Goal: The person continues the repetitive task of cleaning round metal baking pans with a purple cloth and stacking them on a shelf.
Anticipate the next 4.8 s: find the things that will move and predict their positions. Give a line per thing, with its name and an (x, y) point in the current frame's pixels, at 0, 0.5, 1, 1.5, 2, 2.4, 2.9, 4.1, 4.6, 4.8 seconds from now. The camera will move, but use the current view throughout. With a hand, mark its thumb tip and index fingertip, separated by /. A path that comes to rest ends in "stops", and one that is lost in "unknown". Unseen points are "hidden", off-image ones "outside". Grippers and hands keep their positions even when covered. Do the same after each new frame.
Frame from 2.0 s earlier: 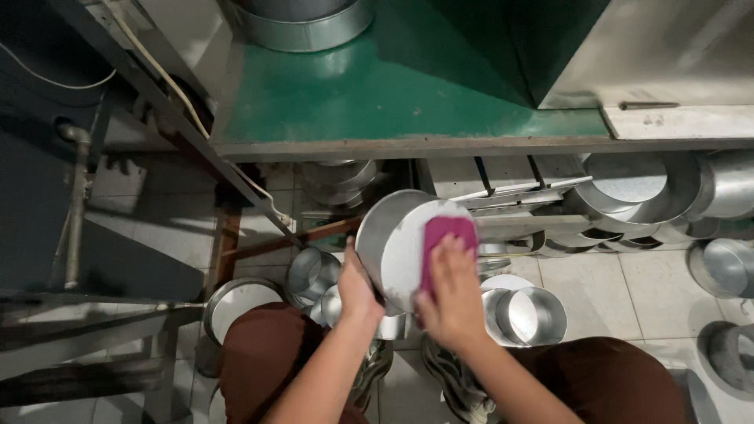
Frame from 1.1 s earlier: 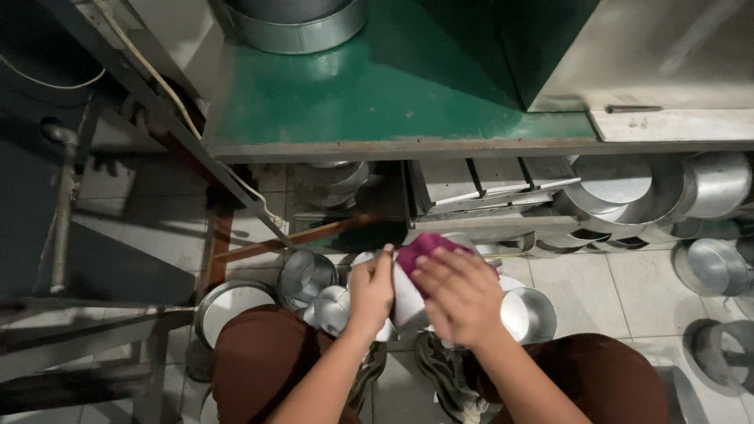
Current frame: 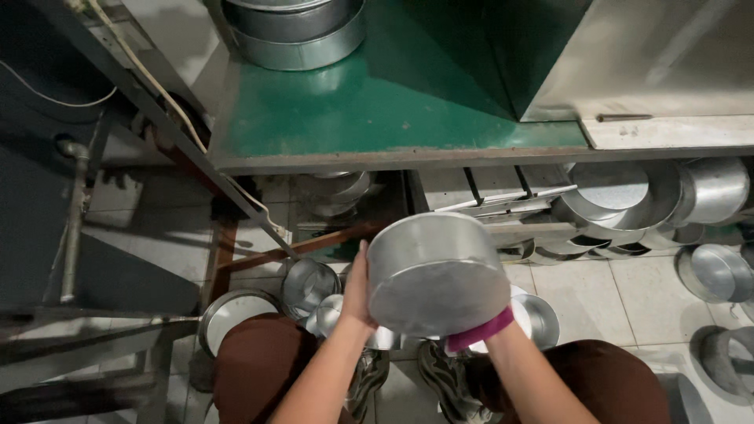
round aluminum baking pan: (436, 276) (423, 293) (419, 292) (417, 274) (373, 243) (364, 244) (399, 314) (390, 287) (396, 280) (390, 280)
purple cloth: (483, 330) (470, 315) (486, 310) (491, 296) (462, 280) (447, 282) (444, 262) (468, 253) (435, 268) (413, 273)
left hand: (371, 241)/(388, 241) (413, 277)/(395, 282) (371, 257)/(371, 271) (347, 244)/(379, 247) (303, 232)/(330, 225) (282, 233)/(314, 226) (421, 305)/(427, 259) (385, 256)/(373, 275) (383, 246)/(356, 277) (376, 241)/(357, 276)
right hand: (457, 242)/(445, 242) (457, 257)/(453, 278) (466, 254)/(454, 260) (479, 242)/(452, 245) (494, 242)/(452, 250) (466, 273)/(452, 265) (445, 281)/(439, 270) (470, 255)/(479, 245) (431, 283)/(433, 244) (405, 307)/(405, 267)

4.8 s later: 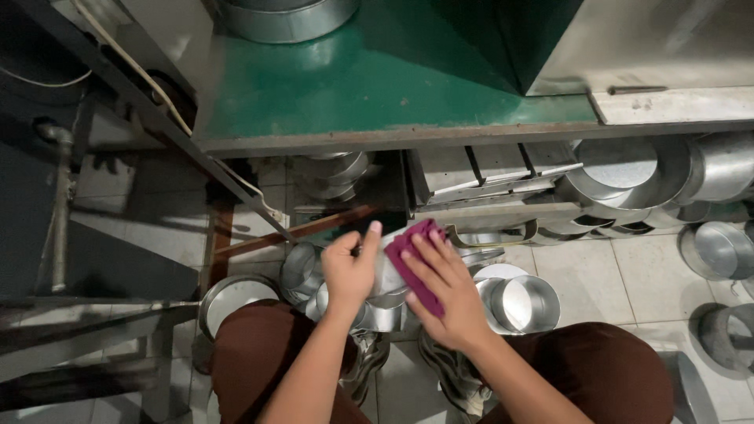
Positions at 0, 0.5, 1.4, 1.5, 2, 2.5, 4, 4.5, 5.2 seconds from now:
round aluminum baking pan: (391, 266) (394, 259) (386, 260) (394, 262) (395, 270) (415, 277) outside outside outside
purple cloth: (415, 259) (434, 260) (415, 268) (431, 268) (433, 255) (480, 244) outside outside outside
left hand: (376, 226)/(357, 263) (371, 229)/(343, 261) (369, 227)/(348, 259) (368, 230)/(344, 260) (375, 233)/(351, 263) (371, 234)/(360, 263) outside outside outside
right hand: (407, 294)/(406, 253) (434, 273)/(434, 238) (409, 300)/(404, 268) (434, 287)/(424, 263) (430, 280)/(430, 245) (473, 251)/(455, 232) outside outside outside

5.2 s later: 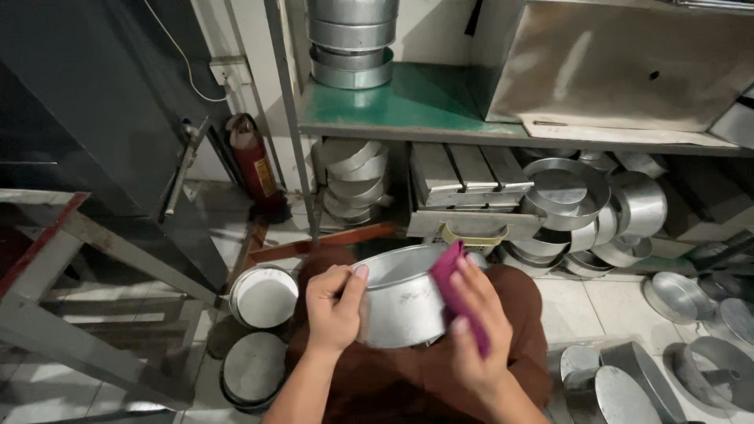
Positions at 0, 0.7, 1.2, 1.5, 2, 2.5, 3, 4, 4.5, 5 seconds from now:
round aluminum baking pan: (404, 297) (411, 303) (409, 295) (418, 289) (427, 277) (425, 260) (421, 249) (415, 270) (411, 283) (412, 287)
purple cloth: (456, 289) (471, 292) (467, 293) (476, 296) (477, 280) (453, 276) (423, 294) (453, 257) (432, 265) (419, 263)
left hand: (362, 268)/(342, 304) (367, 266)/(347, 299) (362, 256)/(344, 296) (363, 259)/(359, 296) (361, 259)/(393, 257) (365, 241)/(377, 246) (360, 241)/(382, 238) (372, 232)/(387, 245) (372, 251)/(386, 265) (378, 248)/(386, 267)
right hand: (461, 321)/(455, 278) (473, 308)/(472, 269) (472, 325)/(467, 285) (479, 320)/(484, 281) (464, 300)/(484, 260) (428, 316)/(447, 262) (401, 374)/(409, 297) (437, 281)/(448, 242) (425, 283)/(422, 254) (412, 282)/(411, 254)

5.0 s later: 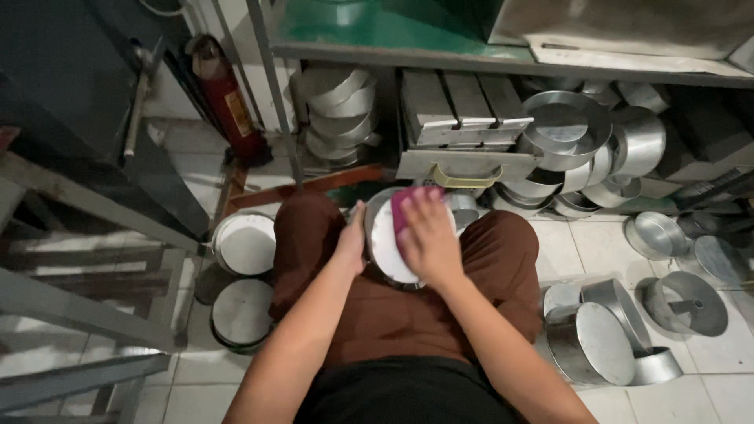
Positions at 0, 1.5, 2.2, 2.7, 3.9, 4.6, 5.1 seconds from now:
round aluminum baking pan: (401, 236) (390, 221) (398, 236) (412, 228) (400, 227) (419, 228) (420, 224)
purple cloth: (409, 211) (414, 218) (428, 213) hidden (436, 224) (402, 209) (402, 217)
left hand: (365, 195)/(373, 215) (347, 184)/(364, 203) (373, 215)/(376, 232) (356, 197)/(366, 206) (393, 236)/(373, 198) (401, 227)/(385, 194) (394, 222)/(383, 191)
right hand: (401, 231)/(400, 201) (398, 243)/(403, 207) (430, 215)/(426, 201) (460, 213)/(437, 218) (462, 220)/(449, 222) (405, 240)/(398, 218) (393, 255)/(390, 237)

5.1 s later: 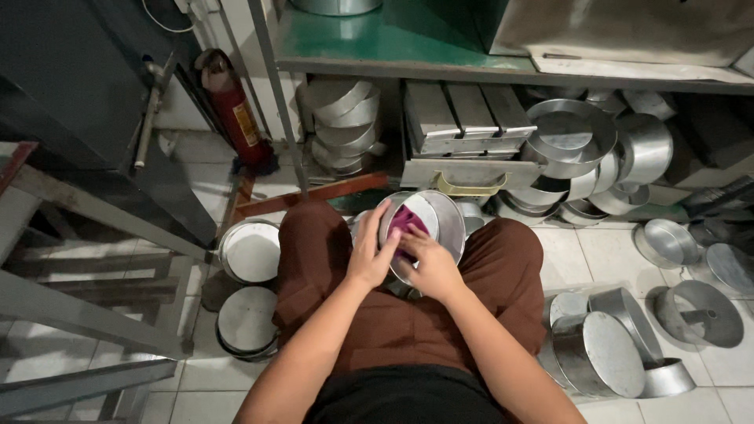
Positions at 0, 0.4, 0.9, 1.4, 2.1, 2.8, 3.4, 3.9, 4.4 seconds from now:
round aluminum baking pan: (424, 233) (424, 237) (423, 240) (416, 241) (414, 238) (410, 236) (404, 229) (407, 230) (436, 233)
purple cloth: (406, 225) (407, 233) (405, 244) (438, 223) (422, 231) (424, 229) (399, 260) (394, 262) (465, 244)
left hand: (398, 231)/(388, 200) (397, 232)/(390, 202) (393, 234)/(389, 204) (395, 235)/(388, 204) (404, 241)/(393, 203) (396, 234)/(387, 205) (384, 233)/(377, 199) (388, 233)/(382, 201) (417, 272)/(427, 226)
right hand: (397, 264)/(395, 245) (401, 268)/(392, 254) (410, 276)/(400, 267) (436, 240)/(436, 228) (428, 248)/(421, 234) (425, 227)/(430, 210) (416, 275)/(401, 265) (396, 272)/(390, 261) (486, 226)/(465, 225)

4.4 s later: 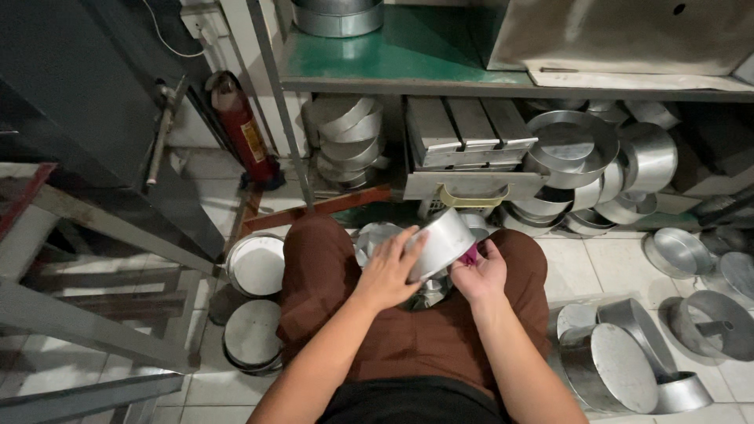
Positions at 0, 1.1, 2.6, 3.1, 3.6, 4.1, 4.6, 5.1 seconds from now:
round aluminum baking pan: (438, 244) (384, 230) (400, 246) (403, 249) (405, 250) (406, 257) (404, 251) (405, 250)
purple cloth: (469, 254) (470, 236) (399, 242) (403, 245) (402, 246) (403, 245) (402, 239) (405, 240)
left hand: (421, 283)/(430, 237) (332, 226)/(351, 221) (352, 226)/(368, 233) (358, 225)/(371, 233) stops
right hand: (489, 236)/(468, 235) (484, 230)/(483, 224) (418, 250)/(424, 230) (410, 253)/(420, 248) (413, 248)/(408, 240) (418, 243)/(416, 235) (400, 259)/(398, 236) (403, 250)/(418, 223)

